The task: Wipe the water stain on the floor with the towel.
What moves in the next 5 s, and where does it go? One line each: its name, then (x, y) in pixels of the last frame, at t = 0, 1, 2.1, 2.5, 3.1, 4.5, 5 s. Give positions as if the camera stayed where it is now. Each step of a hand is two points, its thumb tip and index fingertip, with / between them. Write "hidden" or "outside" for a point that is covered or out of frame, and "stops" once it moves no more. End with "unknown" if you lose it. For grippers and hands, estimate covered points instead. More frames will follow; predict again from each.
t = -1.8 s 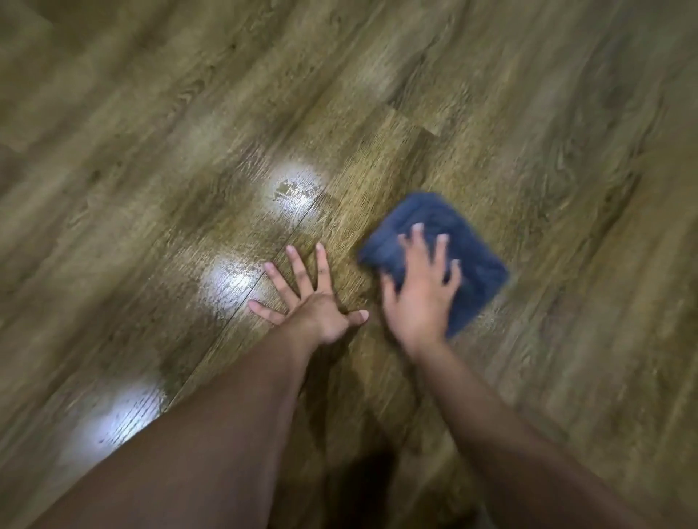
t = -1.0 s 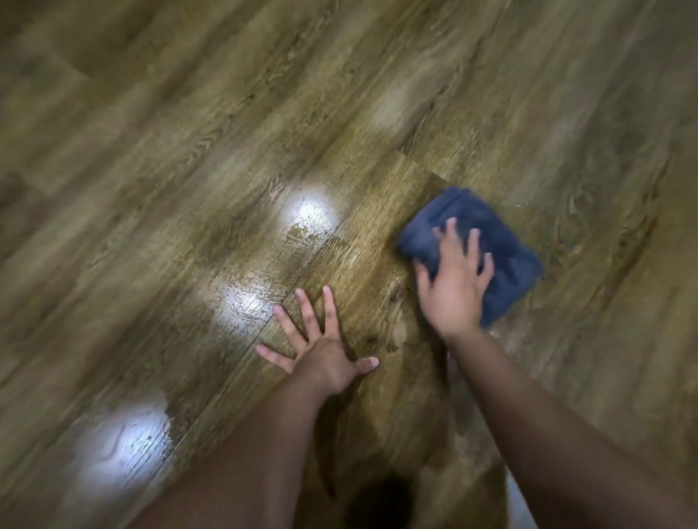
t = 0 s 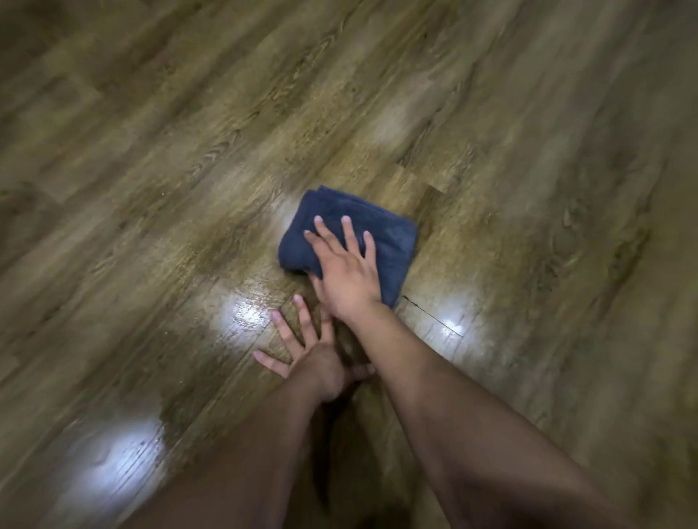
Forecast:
folded dark blue towel: (351, 243) (484, 346) (298, 259) (395, 219) (285, 284) (176, 316) (247, 228)
left hand: (377, 376)/(324, 305) (381, 376)/(330, 297) (298, 375)/(222, 299) (298, 378)/(227, 298) (299, 378)/(224, 307) (179, 416)/(106, 337) (175, 414)/(92, 334)
right hand: (310, 270)/(309, 230) (429, 353)/(452, 312) (257, 297)/(251, 253) (357, 238)/(372, 206) (253, 325)/(245, 281) (152, 366)/(134, 322) (216, 257)/(214, 222)

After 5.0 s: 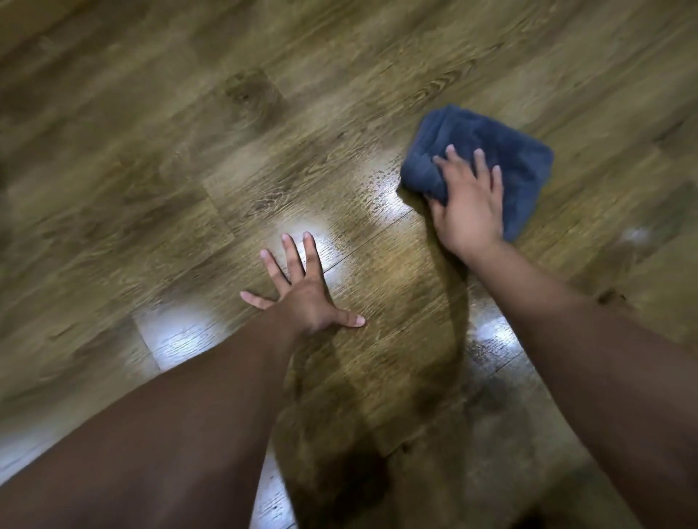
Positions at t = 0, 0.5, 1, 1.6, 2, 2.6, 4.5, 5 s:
folded dark blue towel: (478, 171) (412, 272) (456, 304) (465, 289) (476, 227) (416, 281) (382, 384) (603, 294)
left hand: (372, 331)/(308, 234) (367, 332)/(310, 233) (369, 329)/(314, 230) (376, 331)/(314, 233) (373, 331)/(313, 231) (364, 329)/(315, 232) (345, 245)/(321, 228) (420, 286)/(424, 248)
right hand: (432, 193)/(440, 156) (383, 316)/(374, 272) (478, 262)/(466, 264) (398, 351)/(434, 266) (424, 230)/(445, 190) (386, 341)/(371, 286) (394, 436)/(358, 400) (573, 331)/(569, 288)

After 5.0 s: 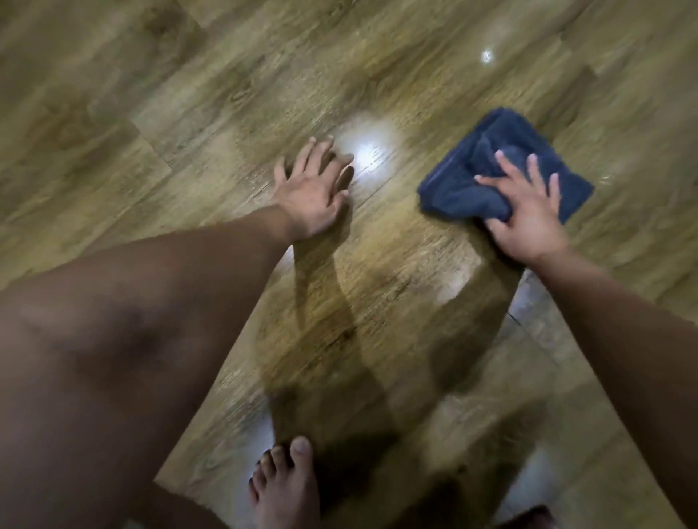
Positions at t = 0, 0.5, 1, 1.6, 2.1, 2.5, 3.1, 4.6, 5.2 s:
folded dark blue towel: (505, 177) (504, 237) (415, 331) (690, 227) (682, 228) (576, 132) (426, 87) (548, 106) (305, 83)
left hand: (344, 191)/(346, 156) (400, 207)/(390, 171) (443, 228)/(419, 187) (477, 279)/(451, 192) (472, 263)/(465, 160) (466, 263)/(459, 153) (471, 248)/(453, 157) (300, 188)/(283, 179) (300, 193)/(282, 177)
right hand: (484, 216)/(478, 177) (452, 265)/(474, 223) (421, 385)/(396, 335) (650, 252)/(668, 215) (629, 226)/(665, 205) (509, 132)/(554, 99) (418, 124)/(400, 84) (494, 111)/(523, 86) (275, 127)/(274, 80)

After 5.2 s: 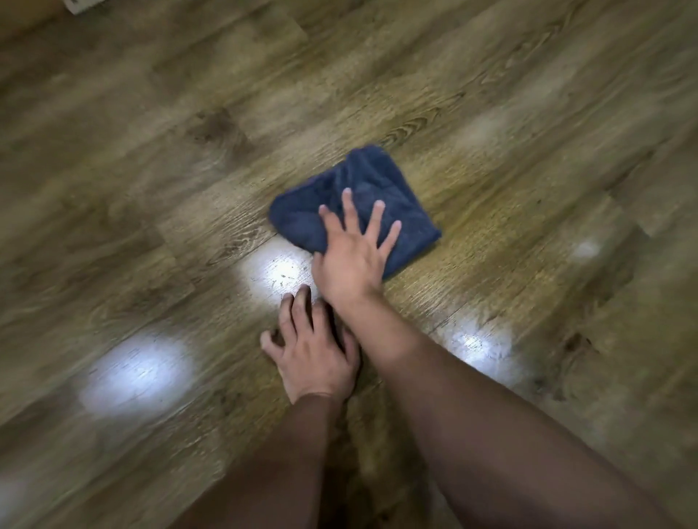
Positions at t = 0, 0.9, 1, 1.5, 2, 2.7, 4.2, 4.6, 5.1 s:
folded dark blue towel: (357, 213) (517, 290) (553, 301) (648, 376) (571, 375) (410, 335) (516, 430) (462, 403) (369, 340)
left hand: (340, 330)/(320, 307) (338, 321)/(312, 314) (337, 321)/(311, 316) (341, 323)/(315, 314) (342, 323)/(320, 311) (329, 316)/(310, 298) (303, 372)/(264, 353) (305, 376)/(260, 351) (198, 398)/(210, 378)
right hand: (319, 253)/(323, 205) (504, 339)/(493, 299) (535, 350)/(529, 309) (601, 401)/(635, 358) (506, 376)/(540, 340) (357, 382)/(368, 329) (448, 459)/(477, 408) (411, 447)/(423, 392) (333, 393)/(323, 337)

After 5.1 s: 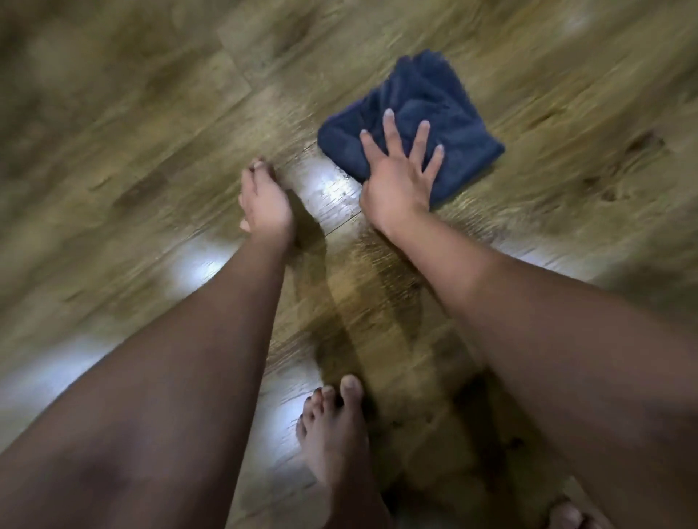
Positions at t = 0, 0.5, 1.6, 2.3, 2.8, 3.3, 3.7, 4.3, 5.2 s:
folded dark blue towel: (412, 131) (336, 280) (353, 194) (533, 198) (690, 208) (576, 149) (502, 220) outside (418, 286)
left hand: (259, 163)/(267, 165) (283, 216)/(262, 193) (240, 268)/(204, 273) (373, 213)/(350, 178) (486, 221)/(452, 122) (476, 133)/(451, 121) (483, 123)/(452, 118) (553, 186)/(546, 150) (524, 144)/(505, 158)
right hand: (375, 186)/(368, 130) (345, 329)/(312, 312) (329, 249)/(317, 205) (546, 256)/(524, 217) (651, 272)/(683, 209) (511, 196)/(548, 132) (471, 272)/(480, 211) outside (393, 323)/(394, 275)

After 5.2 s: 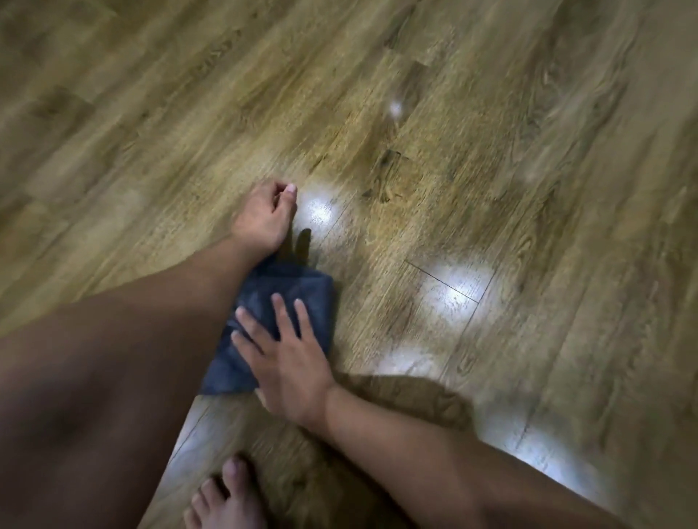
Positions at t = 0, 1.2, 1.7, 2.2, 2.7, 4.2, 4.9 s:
folded dark blue towel: (270, 329) (397, 298) (324, 335) (198, 398) (274, 249) (246, 341) (501, 218)
left hand: (291, 184)/(290, 199) (333, 208)/(324, 207) (210, 244)/(204, 246) (198, 260)/(192, 255) (189, 224)/(184, 222) (243, 215)/(245, 227) (221, 274)/(208, 245)
right hand: (259, 375)/(243, 329) (384, 364)/(375, 310) (350, 391)/(310, 352) (185, 455)/(154, 427) (293, 285)/(267, 259) (283, 371)/(246, 357) (481, 245)/(484, 215)

